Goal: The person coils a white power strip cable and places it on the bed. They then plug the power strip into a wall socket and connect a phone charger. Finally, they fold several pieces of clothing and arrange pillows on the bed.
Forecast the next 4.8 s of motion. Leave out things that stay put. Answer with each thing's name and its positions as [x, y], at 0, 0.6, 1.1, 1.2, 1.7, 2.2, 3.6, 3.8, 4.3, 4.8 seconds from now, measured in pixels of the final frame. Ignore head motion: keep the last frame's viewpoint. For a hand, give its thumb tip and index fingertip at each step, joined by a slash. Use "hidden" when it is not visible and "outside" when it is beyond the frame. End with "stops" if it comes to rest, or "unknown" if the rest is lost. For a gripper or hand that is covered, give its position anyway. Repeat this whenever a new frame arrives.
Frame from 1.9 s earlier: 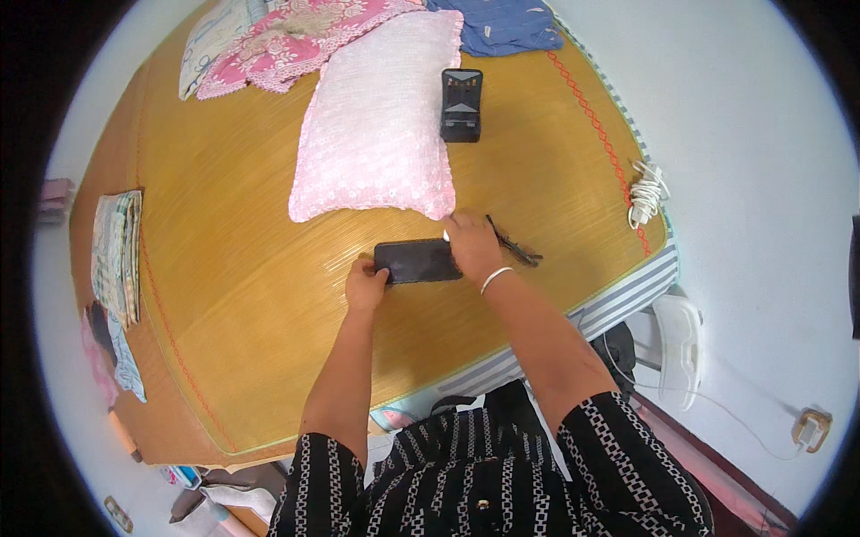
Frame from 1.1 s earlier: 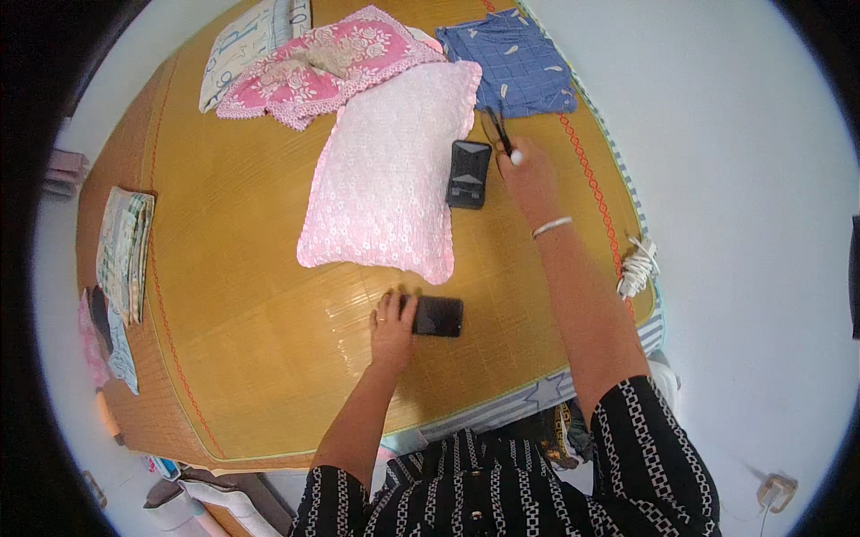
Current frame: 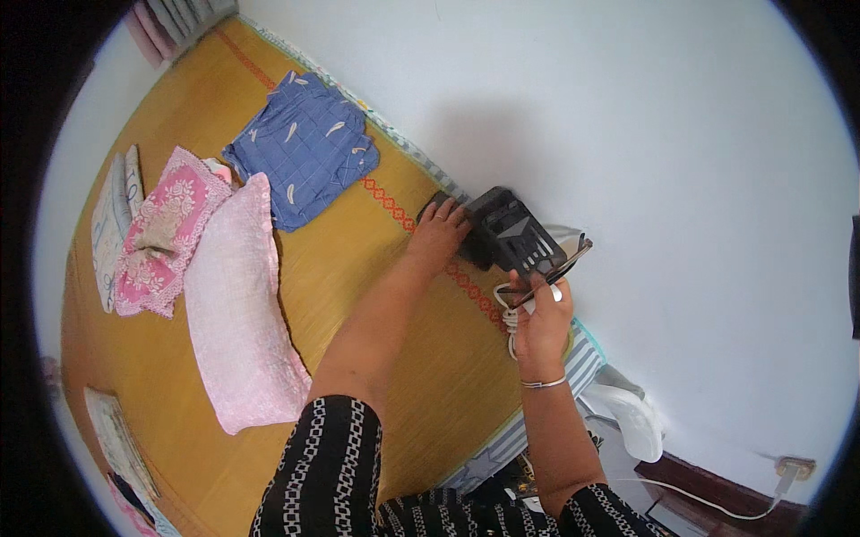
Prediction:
black phone stand: [516, 235] [481, 212] [479, 206] [479, 206] [479, 206] [479, 206] hidden hidden hidden hidden
dark folded glasses: [554, 271] [523, 222] [515, 238] [528, 251] [525, 261] [523, 343] hidden hidden hidden hidden
small white case: [555, 293] [515, 246] [527, 258] [540, 273] [538, 273] [540, 339] hidden hidden hidden hidden
coiled white power strip cable: [516, 320] [516, 320] [516, 320] [531, 337] [526, 339] [537, 388] hidden hidden hidden hidden
left hand: [449, 247]/[465, 216] [451, 246]/[444, 215] [505, 304]/[499, 284] [521, 322]/[516, 304] [499, 316]/[495, 304] [320, 479]/[317, 465] outside unknown
right hand: [536, 276]/[539, 271] [502, 235]/[506, 236] [525, 258]/[530, 250] [529, 269]/[535, 258] [525, 275]/[535, 250] [358, 466]/[347, 453] outside outside unknown

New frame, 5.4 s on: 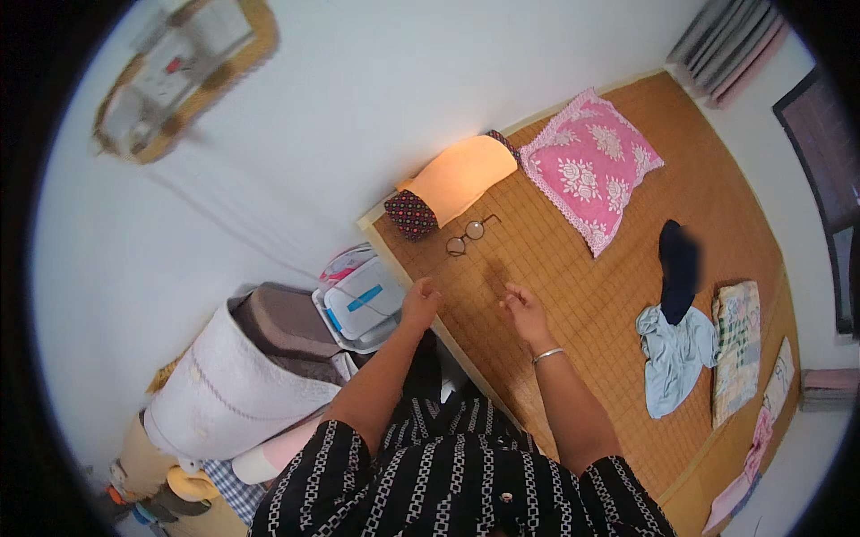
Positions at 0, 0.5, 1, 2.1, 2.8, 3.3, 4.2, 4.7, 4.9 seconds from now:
round-framed eyeglasses: [466, 238] [462, 237] [381, 284] [372, 282] [372, 282] hidden hidden hidden hidden
orange bolster pillow: [454, 183] [454, 183] [454, 183] [454, 183] [454, 183] [466, 166] [536, 116] stops
pink floral pillow: [591, 168] [591, 168] [591, 168] [591, 168] [591, 168] [591, 168] [594, 168] [575, 242] [566, 298]
left hand: [440, 292]/[436, 279] [454, 262]/[457, 257] [363, 287]/[359, 271] [384, 329]/[381, 320] [420, 292]/[418, 281] [449, 212]/[449, 185] [546, 178]/[541, 162] [558, 330]/[558, 327] [562, 266]/[564, 267]
right hand: [510, 297]/[508, 287] [502, 240]/[506, 229] [404, 282]/[399, 278] [447, 305]/[441, 298] [494, 302]/[487, 296] [492, 264]/[489, 260] [577, 213]/[568, 219] [590, 343]/[592, 343] [588, 389]/[589, 392]

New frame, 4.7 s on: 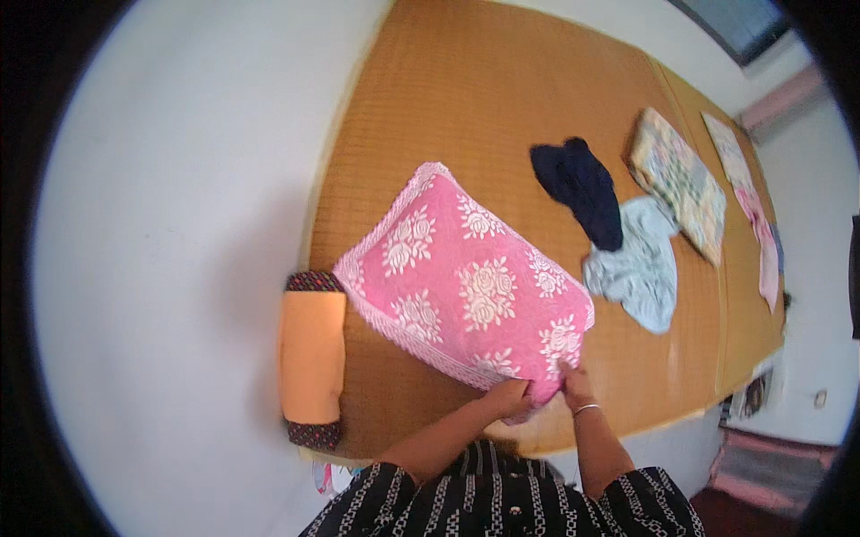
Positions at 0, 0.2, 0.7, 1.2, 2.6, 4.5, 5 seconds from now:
pink floral pillow: [464, 289] [502, 332] [495, 333] [500, 328] [498, 321] [755, 292] [755, 292]
folded patchwork quilt: [679, 183] [679, 183] [679, 183] [679, 183] [679, 183] [588, 123] [586, 137]
left hand: [529, 393]/[525, 384] [477, 343]/[479, 339] [416, 275]/[408, 271] [426, 239]/[418, 241] [422, 335]/[407, 318] [568, 66]/[572, 75] [562, 79]/[567, 88]
right hand: [562, 359]/[562, 351] [594, 382]/[595, 380] [595, 350]/[593, 350] [610, 356]/[611, 357] [598, 346]/[600, 344] [651, 137]/[663, 134] [644, 151]/[655, 150]

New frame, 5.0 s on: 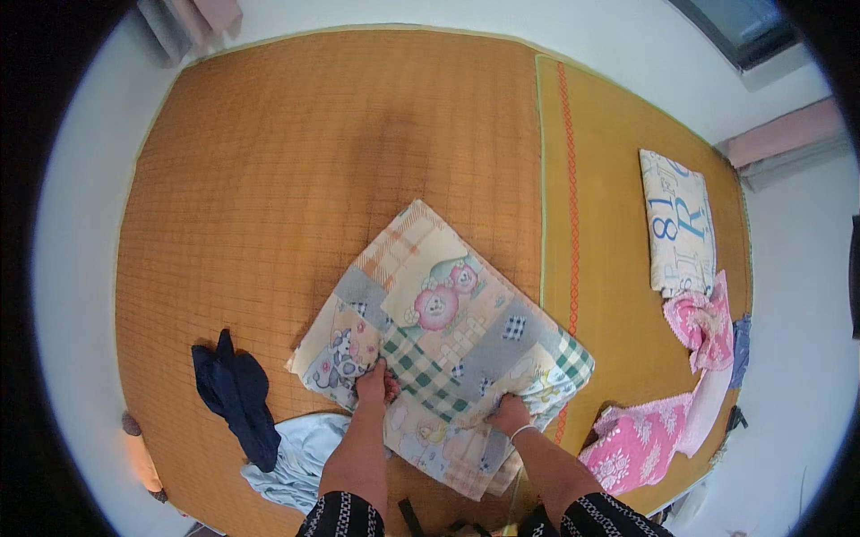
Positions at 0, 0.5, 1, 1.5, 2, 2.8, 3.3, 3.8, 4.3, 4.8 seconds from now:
folded patchwork quilt: [441, 342] [435, 355] [418, 346] [577, 306] [548, 319] stops
light blue garment: [298, 460] [298, 460] [298, 460] [298, 460] [325, 478] [471, 423] [541, 352] [523, 351] [528, 354] [549, 343]
navy garment: [235, 392] [235, 392] [235, 392] [235, 392] [235, 392] [409, 399] [491, 312] [487, 317] [495, 327] [521, 328]
pink floral pillow towel: [703, 325] [703, 325] [703, 325] [703, 325] [703, 325] [703, 325] [703, 325] [668, 320] [656, 321] [655, 325]
left hand: [382, 360]/[388, 375] [381, 364]/[385, 377] [371, 408]/[352, 412] [533, 370]/[520, 356] [321, 474]/[312, 458] [478, 408]/[470, 392] [556, 300]/[535, 305] [531, 296]/[509, 305] [528, 304]/[503, 314] [542, 311]/[522, 321]
right hand: [486, 420]/[504, 400] [486, 422]/[498, 411] [526, 331]/[530, 320] [680, 345]/[684, 335] [424, 410]/[417, 402] [569, 397]/[568, 391] [643, 365]/[652, 357] [628, 348]/[640, 333] [625, 344]/[641, 333] [627, 351]/[640, 339]

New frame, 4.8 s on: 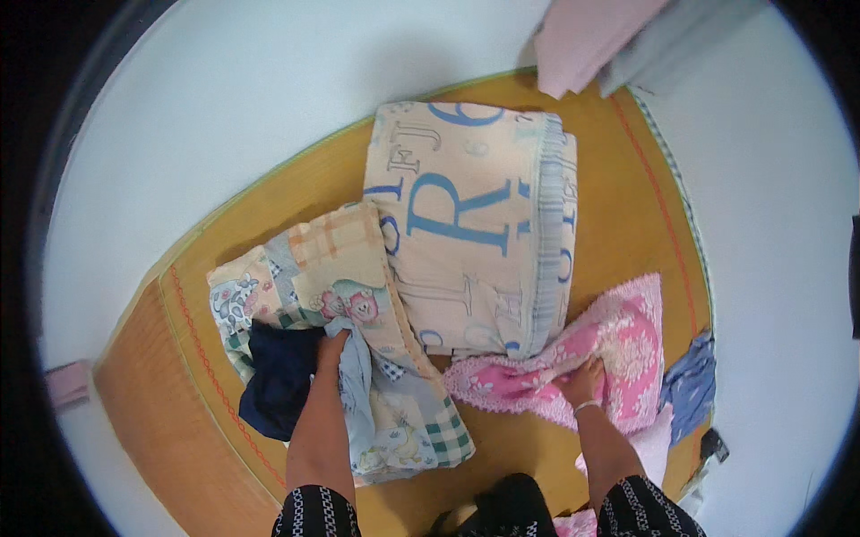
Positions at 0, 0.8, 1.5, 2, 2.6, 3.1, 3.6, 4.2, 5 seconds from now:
light blue garment: [355, 383] [336, 398] [315, 404] [313, 380] [324, 416] [318, 420] stops
navy garment: [278, 376] [266, 380] [256, 348] [263, 311] [279, 352] [264, 375] stops
yellow bamboo mat: [511, 430] [511, 430] [511, 430] [511, 430] [511, 430] [405, 491] [420, 500] [415, 492] [454, 484]
left hand: [343, 332]/[328, 342] [337, 340]/[320, 351] [330, 338]/[316, 342] [331, 291]/[335, 299] [325, 364]/[334, 349] [217, 364]/[227, 359] [211, 330]/[218, 324] [192, 299]/[198, 291] [280, 450]/[281, 454]
right hand: [550, 379]/[589, 353] [536, 379]/[564, 369] [546, 379]/[568, 372] [413, 471]/[437, 469] [382, 469]/[402, 470] [295, 473]/[294, 465] [295, 477]/[289, 473] [288, 468]/[285, 464] [344, 526]/[341, 521]

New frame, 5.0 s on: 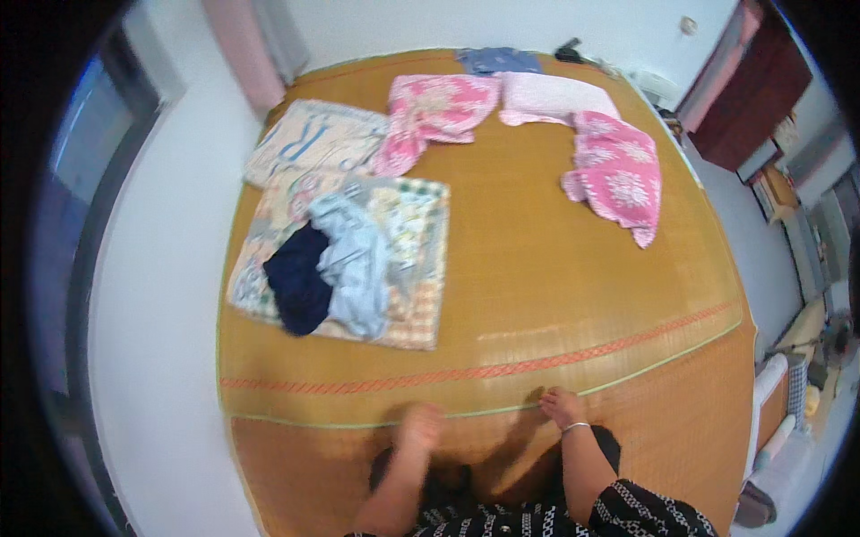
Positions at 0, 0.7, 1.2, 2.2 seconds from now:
yellow bamboo mat: [497, 215] [550, 233] [549, 236] [507, 203]
left hand: [426, 409]/[432, 411] [576, 385]/[577, 391] [598, 369]/[596, 380] [451, 166]/[454, 170]
right hand: [560, 390]/[554, 393] [663, 366]/[659, 364] [697, 349]/[694, 344] [562, 247]/[567, 229]

